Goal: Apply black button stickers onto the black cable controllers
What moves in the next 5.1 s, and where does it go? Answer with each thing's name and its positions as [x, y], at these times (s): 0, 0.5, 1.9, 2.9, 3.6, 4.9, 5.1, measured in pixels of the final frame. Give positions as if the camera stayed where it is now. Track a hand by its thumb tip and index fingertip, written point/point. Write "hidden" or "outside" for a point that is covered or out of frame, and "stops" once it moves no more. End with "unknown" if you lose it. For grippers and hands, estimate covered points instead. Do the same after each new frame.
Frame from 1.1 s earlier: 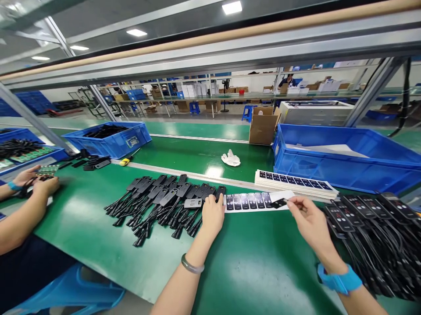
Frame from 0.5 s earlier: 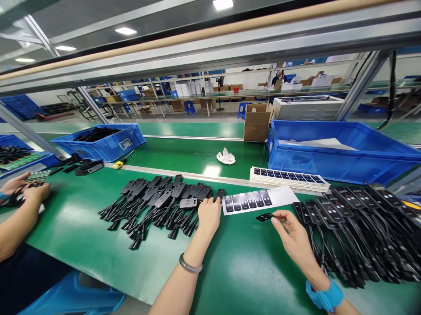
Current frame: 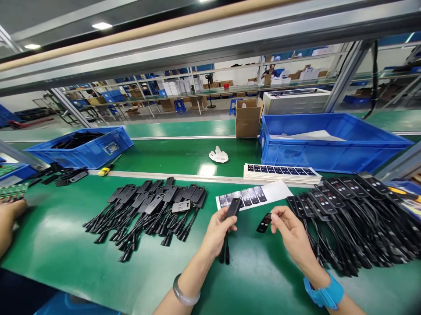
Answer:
black cable controller: [232, 213] [255, 231] [262, 237] [254, 233] [255, 236] [260, 242] [255, 235]
black button sticker: [264, 222] [262, 233] [263, 235] [254, 230] [255, 233] [261, 240] [255, 233]
left hand: [237, 216]/[235, 207] [267, 246]/[263, 229] [271, 248]/[265, 234] [255, 227]/[256, 226] [256, 229]/[258, 228] [272, 258]/[269, 240] [258, 233]/[259, 227]
right hand: [272, 214]/[271, 216] [264, 219]/[265, 219] [263, 221]/[268, 210] [257, 226]/[250, 214] [262, 224]/[253, 218] [252, 242]/[249, 229] [257, 226]/[250, 219]

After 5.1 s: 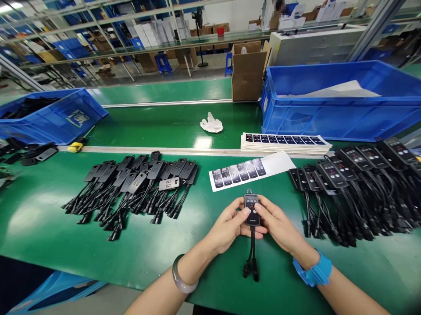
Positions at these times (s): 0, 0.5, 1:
black cable controller: [252, 214] [252, 215] [292, 169]
black button sticker: [252, 210] [251, 210] [290, 165]
left hand: [256, 212]/[257, 204] [256, 211]/[255, 202] [250, 211]/[251, 192]
right hand: [254, 203]/[246, 195] [253, 212]/[247, 190] [295, 182]/[290, 163]

